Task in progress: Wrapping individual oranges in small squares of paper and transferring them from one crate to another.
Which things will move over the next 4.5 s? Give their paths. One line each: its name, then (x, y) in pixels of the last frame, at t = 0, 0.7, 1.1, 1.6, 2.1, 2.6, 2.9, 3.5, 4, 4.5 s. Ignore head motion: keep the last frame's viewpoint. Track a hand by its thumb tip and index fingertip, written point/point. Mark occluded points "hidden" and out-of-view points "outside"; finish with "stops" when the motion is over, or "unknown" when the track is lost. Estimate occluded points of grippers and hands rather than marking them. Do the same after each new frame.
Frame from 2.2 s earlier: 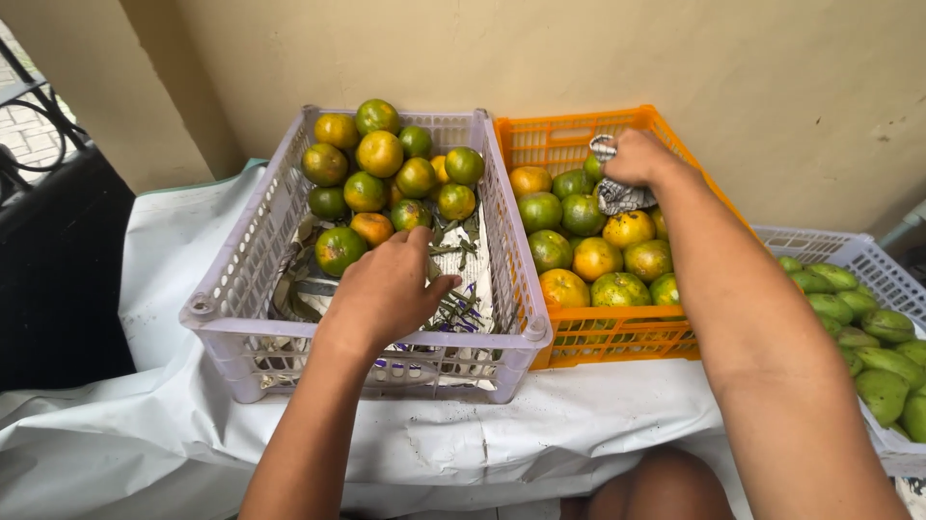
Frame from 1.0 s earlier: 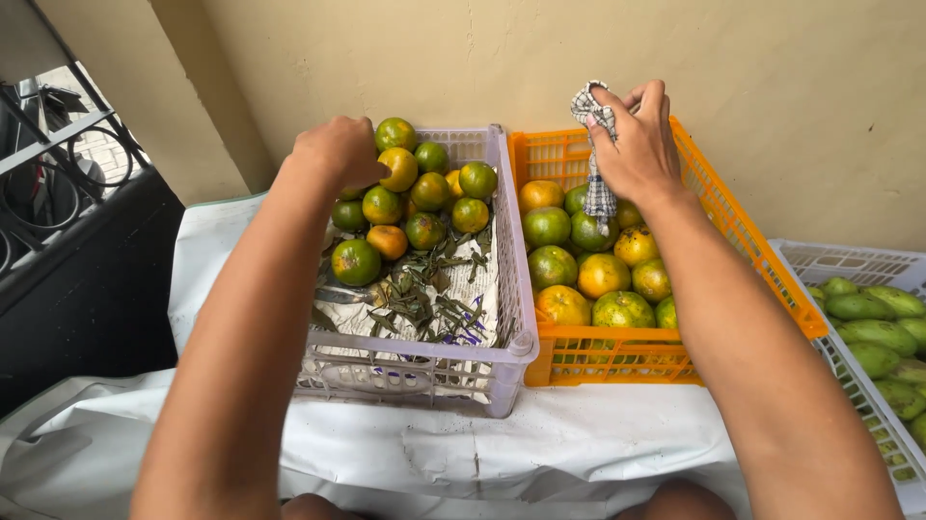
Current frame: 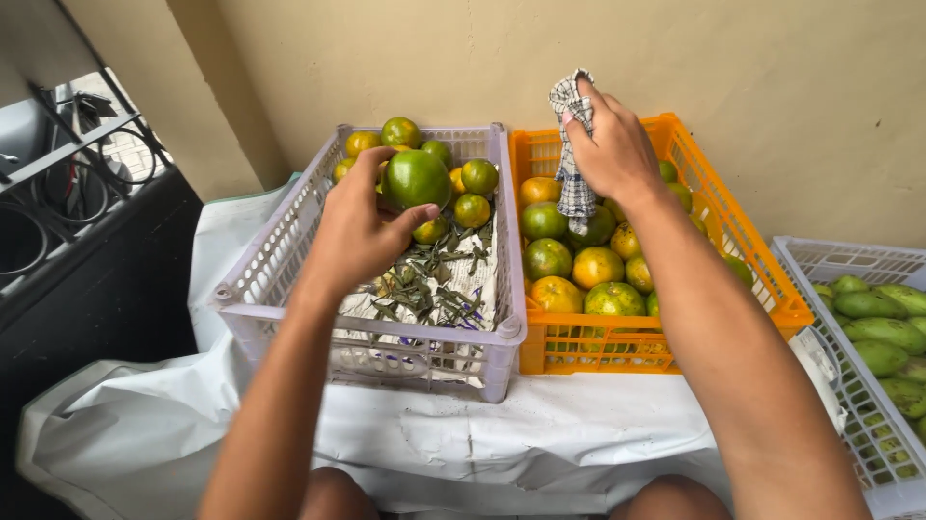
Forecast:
checkered cloth: (573, 142) (461, 223) (468, 210) (426, 227) (438, 227) (436, 231) (456, 221) (461, 229) (463, 234) (458, 259)
large green orange: (415, 181) (429, 259) (431, 270) (394, 285) (406, 278) (396, 275) (409, 264) (417, 278) (421, 294) (399, 269)
left hand: (428, 213)/(395, 157) (464, 265)/(444, 200) (470, 284)/(447, 206) (457, 289)/(439, 223) (443, 269)/(421, 209) (448, 280)/(433, 215) (445, 269)/(429, 207) (450, 280)/(437, 218) (452, 298)/(447, 228) (441, 271)/(413, 214)
right hand: (574, 115)/(587, 81) (447, 263)/(452, 200) (478, 231)/(456, 194) (435, 251)/(407, 219) (453, 244)/(443, 202) (459, 244)/(446, 205) (465, 241)/(458, 202) (468, 241)/(452, 204) (468, 243)/(445, 213) (468, 250)/(455, 208)

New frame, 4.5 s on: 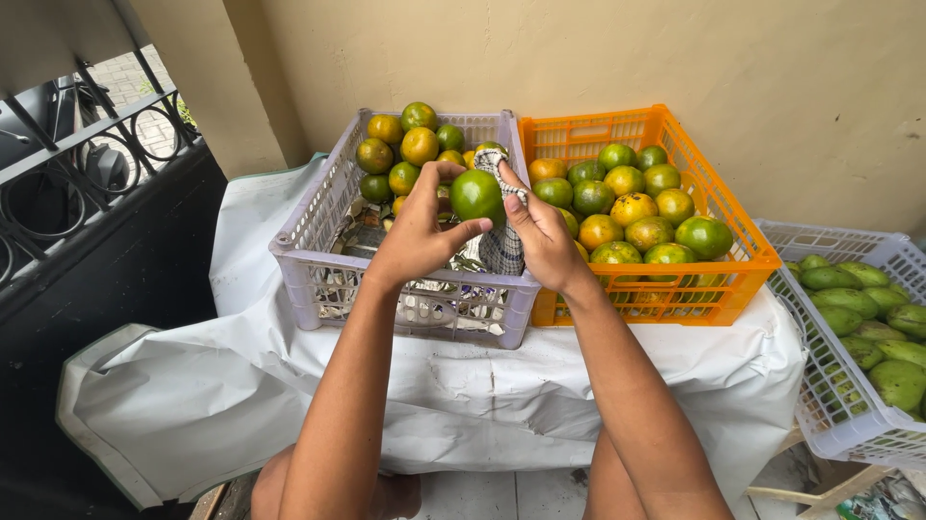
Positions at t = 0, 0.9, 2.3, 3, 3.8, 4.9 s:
checkered cloth: (502, 209) (512, 194) (516, 217) (514, 216) (520, 221) (501, 223)
large green orange: (476, 196) (484, 198) (474, 186) (478, 185) (488, 196) (456, 182)
left hand: (487, 220)/(462, 171) (494, 227)/(473, 172) (488, 212)/(455, 152) (488, 213)/(468, 151) (489, 222)/(470, 173) (471, 201)/(433, 176)
right hand: (513, 200)/(500, 167) (518, 197)/(501, 163) (524, 182)/(485, 199) (515, 182)/(476, 190) (525, 182)/(485, 201) (507, 209)/(485, 180)

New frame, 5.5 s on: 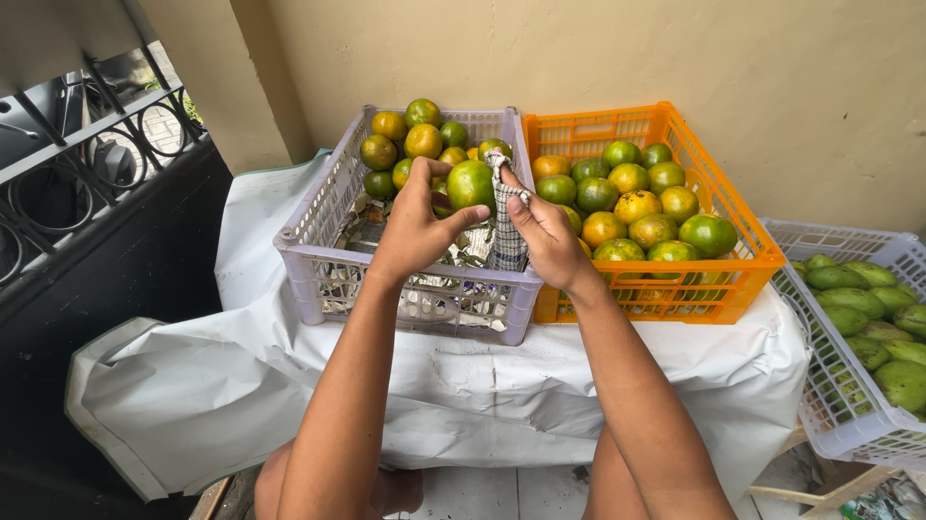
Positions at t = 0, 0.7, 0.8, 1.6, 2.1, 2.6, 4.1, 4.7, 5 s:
large green orange: (472, 188) (479, 187) (467, 179) (489, 208) (449, 170) (470, 180) (484, 201) stops
left hand: (486, 211)/(451, 175) (488, 212)/(460, 172) (477, 199)/(442, 170) (500, 235)/(474, 189) (464, 180)/(427, 172) (477, 200)/(443, 170) (496, 227)/(460, 186) stops
right hand: (514, 203)/(500, 172) (521, 178)/(491, 206) (516, 181)/(490, 217) (508, 202)/(481, 180) (500, 209)/(478, 179) (519, 201)/(501, 183) stops

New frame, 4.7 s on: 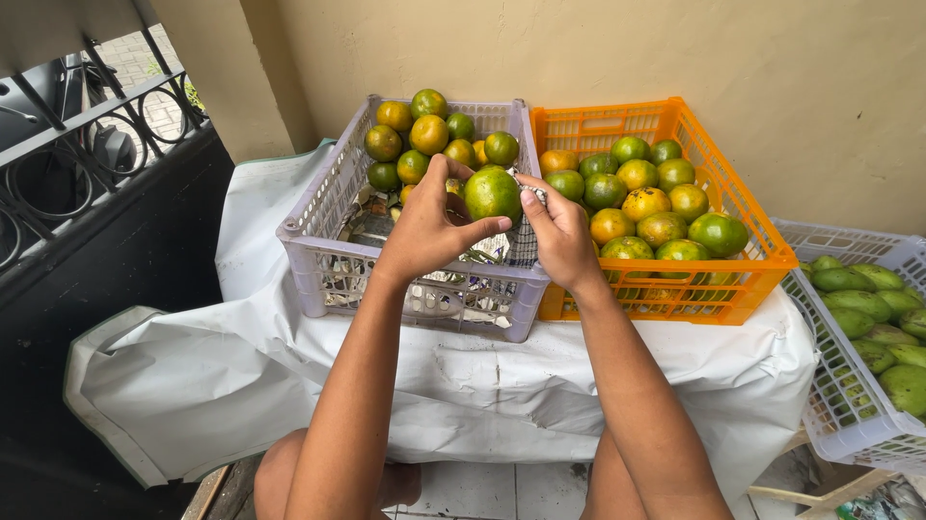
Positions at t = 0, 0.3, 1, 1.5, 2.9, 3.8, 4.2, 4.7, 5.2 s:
large green orange: (492, 195) (494, 196) (488, 188) (494, 192) (470, 183) (495, 200) (498, 211) (500, 216) (490, 193)
left hand: (506, 226)/(466, 180) (505, 225)/(469, 182) (496, 213)/(464, 172) (501, 220)/(476, 170) (483, 204)/(443, 167) (500, 228)/(477, 180) (502, 241)/(479, 190) (500, 244)/(485, 192) (497, 220)/(471, 175)

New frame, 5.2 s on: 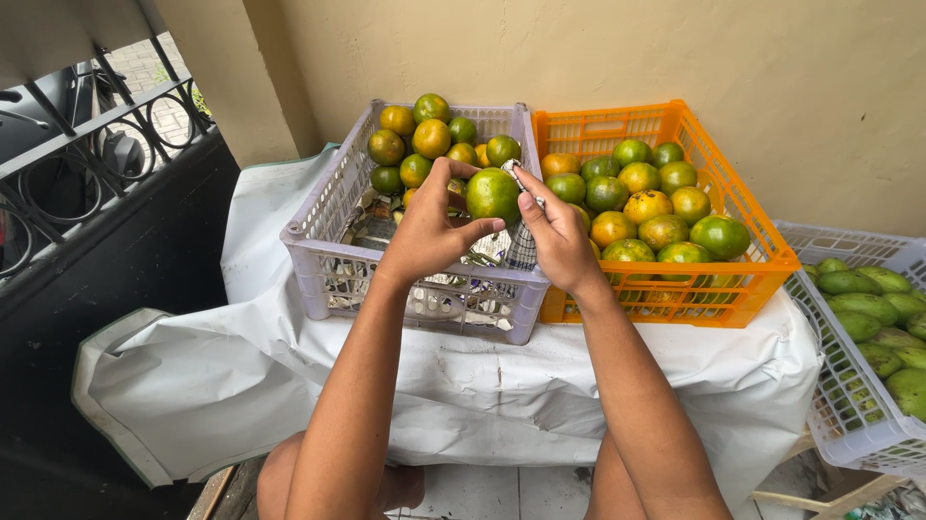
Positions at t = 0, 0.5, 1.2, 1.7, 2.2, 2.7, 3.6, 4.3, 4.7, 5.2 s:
large green orange: (492, 196) (476, 186) (494, 200) (494, 205) (496, 218) (495, 198) (497, 200) (478, 191) (484, 198) (488, 208)
left hand: (499, 223)/(473, 178) (488, 206)/(451, 171) (500, 226)/(474, 180) (500, 230)/(476, 186) (500, 248)/(480, 196) (502, 225)/(477, 176) (500, 229)/(481, 175) (490, 212)/(454, 172) (495, 224)/(465, 179) (497, 236)/(470, 185)
right hand: (527, 199)/(512, 171) (520, 201)/(502, 176) (523, 203)/(510, 174) (515, 205)/(506, 174) (503, 214)/(500, 187) (535, 195)/(514, 171) (527, 201)/(513, 170) (515, 201)/(496, 174) (516, 203)/(497, 178) (513, 207)/(497, 182)

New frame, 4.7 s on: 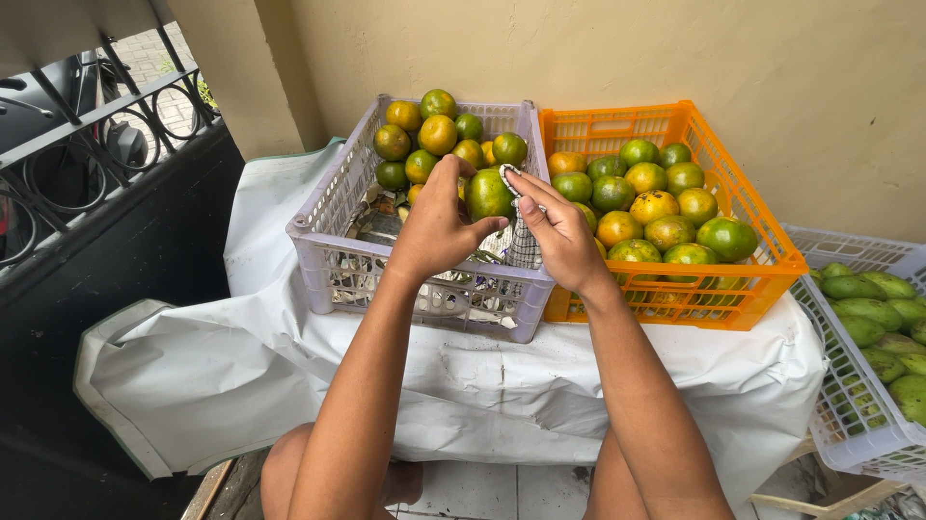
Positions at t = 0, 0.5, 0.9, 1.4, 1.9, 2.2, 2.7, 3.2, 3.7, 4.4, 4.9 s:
large green orange: (491, 195) (495, 205) (494, 206) (495, 206) (495, 205) (495, 203) (494, 202) (495, 205) (496, 207) stops
left hand: (501, 221)/(472, 175) (503, 233)/(477, 182) (503, 236)/(478, 186) (505, 236)/(479, 185) (501, 234)/(481, 183) (503, 232)/(480, 179) (502, 229)/(481, 178) (501, 232)/(481, 181) (505, 236)/(483, 185) stops

